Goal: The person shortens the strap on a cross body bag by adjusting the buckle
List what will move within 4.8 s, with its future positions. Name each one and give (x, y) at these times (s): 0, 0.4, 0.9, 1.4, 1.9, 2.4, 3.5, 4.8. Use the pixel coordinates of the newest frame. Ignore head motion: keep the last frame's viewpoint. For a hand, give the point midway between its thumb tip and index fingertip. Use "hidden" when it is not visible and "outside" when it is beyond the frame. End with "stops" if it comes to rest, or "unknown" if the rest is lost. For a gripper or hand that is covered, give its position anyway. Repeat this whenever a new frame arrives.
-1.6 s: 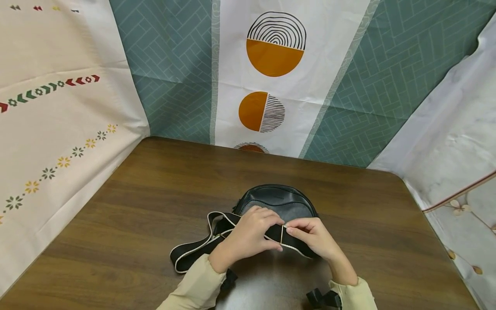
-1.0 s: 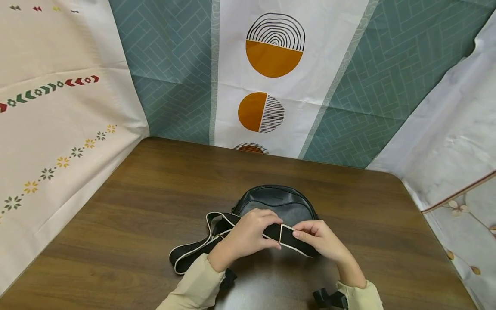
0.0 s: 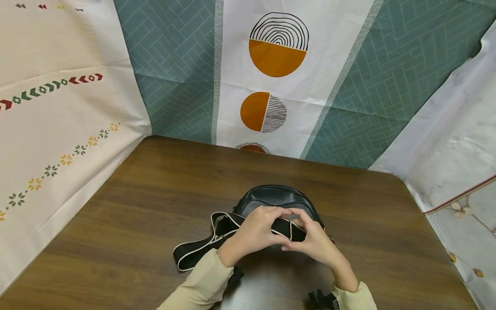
left hand: (290, 230) (290, 228) (277, 223) (270, 228) (269, 230) (262, 226) (217, 211) (210, 215)
right hand: (281, 231) (279, 228) (283, 229) (286, 230) (286, 230) (285, 229) (296, 227) (295, 227)

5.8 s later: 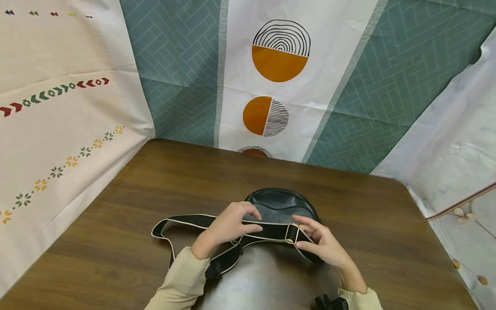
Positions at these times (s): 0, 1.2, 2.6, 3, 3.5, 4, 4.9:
left hand: (259, 226) (294, 243) (296, 244) (292, 241) (293, 245) (294, 244) (291, 241)
right hand: (293, 231) (297, 229) (296, 243) (303, 248) (299, 246) (294, 242) (303, 242)

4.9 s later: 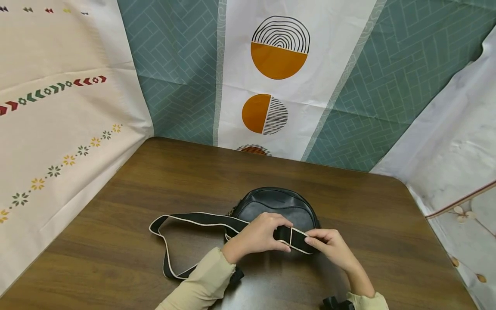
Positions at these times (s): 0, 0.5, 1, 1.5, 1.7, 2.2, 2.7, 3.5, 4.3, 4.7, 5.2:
black crossbody bag with strap: (275, 209) (274, 210) (272, 209) (272, 210) (271, 208) (271, 209) (269, 209) (268, 208) (266, 206) stops
left hand: (290, 239) (289, 242) (288, 240) (287, 241) (285, 241) (285, 242) (287, 243) (283, 241) (282, 245) (277, 247) (282, 246)
right hand: (303, 241) (294, 238) (288, 236) (299, 240) (297, 238) (293, 238) (288, 236) (294, 236) (290, 239) (286, 239) (286, 238)

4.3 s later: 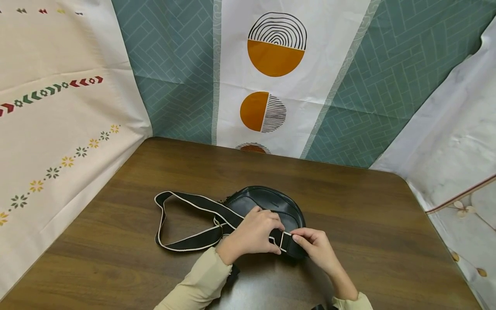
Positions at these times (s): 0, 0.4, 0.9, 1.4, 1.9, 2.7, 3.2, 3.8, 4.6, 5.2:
black crossbody bag with strap: (264, 205) (262, 204) (261, 204) (260, 204) (260, 204) (259, 207) (259, 205) (258, 206) (259, 213) (259, 215)
left hand: (281, 243) (276, 245) (281, 244) (282, 247) (286, 242) (272, 229) (275, 233) (269, 232) (249, 230) (230, 227)
right hand: (289, 237) (285, 237) (285, 236) (281, 237) (283, 234) (279, 241) (282, 242) (284, 243) (289, 243) (298, 243)

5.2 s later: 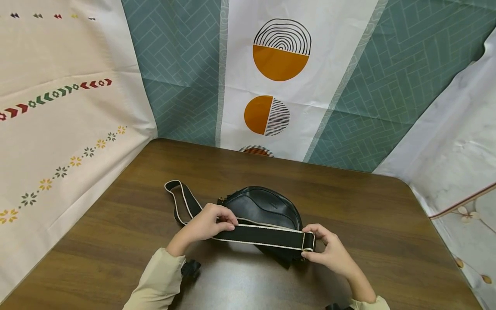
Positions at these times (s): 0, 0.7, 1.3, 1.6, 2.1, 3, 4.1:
black crossbody bag with strap: (262, 216) (262, 217) (263, 216) (263, 217) (264, 218) (263, 219) (280, 221)
left hand: (233, 228) (231, 231) (234, 225) (235, 227) (232, 227) (225, 227) (212, 221)
right hand: (301, 245) (303, 249) (314, 252) (321, 257) (325, 272) (342, 282) (362, 261)

